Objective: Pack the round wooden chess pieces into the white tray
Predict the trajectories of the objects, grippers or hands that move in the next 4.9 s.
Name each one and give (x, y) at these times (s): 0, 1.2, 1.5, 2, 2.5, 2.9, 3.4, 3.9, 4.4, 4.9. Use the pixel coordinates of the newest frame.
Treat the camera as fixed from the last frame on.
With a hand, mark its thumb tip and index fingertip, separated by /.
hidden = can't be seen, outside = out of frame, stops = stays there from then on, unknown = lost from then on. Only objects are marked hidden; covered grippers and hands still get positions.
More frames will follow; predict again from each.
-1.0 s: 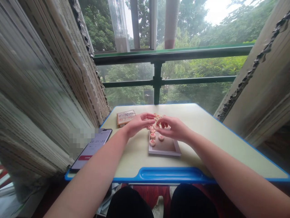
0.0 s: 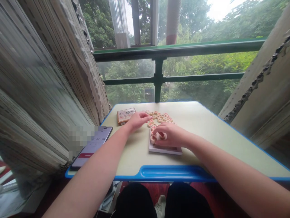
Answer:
round wooden chess piece with red character: (162, 136) (164, 141) (163, 142) (161, 146) (156, 146) (155, 147) stops
left hand: (154, 118)/(151, 120) (154, 124)/(149, 128) (153, 123)/(150, 127) (153, 122)/(150, 127) (153, 122)/(149, 127) (153, 122)/(149, 126) (153, 122)/(149, 127) (153, 123)/(149, 128) (148, 123)/(150, 122) (151, 127)/(151, 124)
right hand: (157, 141)/(154, 138) (165, 141)/(167, 140) (166, 140)/(164, 138) (165, 147)/(163, 146) (162, 148)/(162, 146) (161, 148)/(162, 146) (160, 148)/(163, 145) (169, 122)/(165, 122) (165, 129)/(163, 129) (165, 128)/(164, 129)

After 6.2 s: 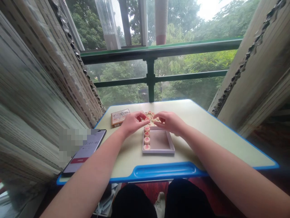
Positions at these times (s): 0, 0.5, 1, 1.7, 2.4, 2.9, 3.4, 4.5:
round wooden chess piece with red character: (153, 120) (152, 120) (151, 121) (150, 121) (149, 142) (147, 146) stops
left hand: (150, 122)/(147, 119) (151, 123)/(150, 120) (150, 123)/(151, 121) (151, 125)/(151, 121) (145, 115)/(143, 113) (144, 116)/(141, 120) (144, 117)/(141, 122) (144, 120)/(143, 122)
right hand: (155, 123)/(154, 121) (153, 121)/(152, 120) (153, 122)/(154, 122) (153, 123)/(152, 121) (153, 143)/(150, 140) (152, 147)/(147, 145) (150, 146)/(149, 146) (159, 113)/(157, 108)

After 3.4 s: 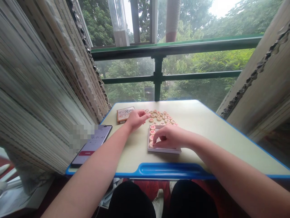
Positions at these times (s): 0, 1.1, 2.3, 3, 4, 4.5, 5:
round wooden chess piece with red character: hidden hidden hidden hidden (169, 118) (163, 133) (163, 134)
left hand: (151, 115)/(147, 119) (150, 118)/(149, 120) (151, 119)/(150, 121) (152, 120)/(151, 122) (151, 120)/(149, 124) (154, 123)/(152, 126) (154, 124)/(153, 126)
right hand: (157, 145)/(155, 145) (166, 112)/(164, 106) (166, 115)/(164, 116) (170, 115)/(167, 116) (167, 116)/(168, 116) (162, 134)/(159, 132) (164, 135)/(163, 133)

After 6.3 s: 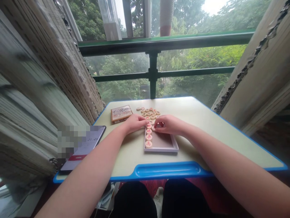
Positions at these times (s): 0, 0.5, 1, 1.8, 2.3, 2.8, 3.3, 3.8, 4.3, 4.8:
round wooden chess piece: (185, 132) (185, 132) (185, 132) (185, 132) (185, 132) (185, 132) (182, 136) (178, 124) (171, 116) hidden
right hand: (155, 130)/(156, 129) (157, 128)/(156, 128) (175, 116)/(177, 119) (175, 130)/(172, 126) (175, 127)/(172, 125) (171, 121)/(174, 123) (179, 135)/(179, 129) (176, 126)/(175, 119) (171, 120)/(169, 115) (163, 118)/(161, 115)

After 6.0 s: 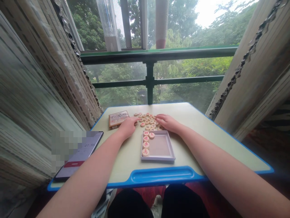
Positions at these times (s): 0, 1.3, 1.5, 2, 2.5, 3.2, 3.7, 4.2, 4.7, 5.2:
round wooden chess piece with red character: hidden hidden hidden hidden hidden hidden (153, 124) (153, 123) (153, 121) (152, 133)
left hand: (133, 125)/(142, 120) (138, 125)/(145, 125) (137, 126)/(145, 125) (137, 127)/(145, 126) (138, 126)/(145, 126) stops
right hand: (156, 119)/(154, 118) (154, 118)/(152, 118) (155, 118)/(152, 118) (156, 119)/(153, 118) (154, 121)/(151, 119) (152, 123)/(149, 122) (153, 124)/(151, 122) (152, 124)/(151, 122) (153, 121)/(151, 120) (152, 132)/(152, 131)

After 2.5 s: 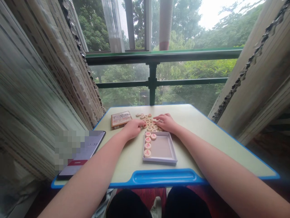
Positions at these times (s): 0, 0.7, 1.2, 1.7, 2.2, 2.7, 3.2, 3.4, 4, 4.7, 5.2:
round wooden chess piece with red character: hidden hidden (155, 125) (154, 124) (155, 122) (154, 134) (154, 134) (154, 136) (153, 136) (150, 136) (150, 136)
right hand: (155, 122)/(153, 120) (153, 124)/(150, 123) (154, 125)/(152, 123) (154, 125)/(153, 123) (154, 122)/(153, 121) (154, 133)/(153, 131) (158, 137)/(153, 133) (157, 138)/(154, 134) (156, 138)/(154, 134) (153, 135)/(154, 135) (152, 133)/(153, 134)

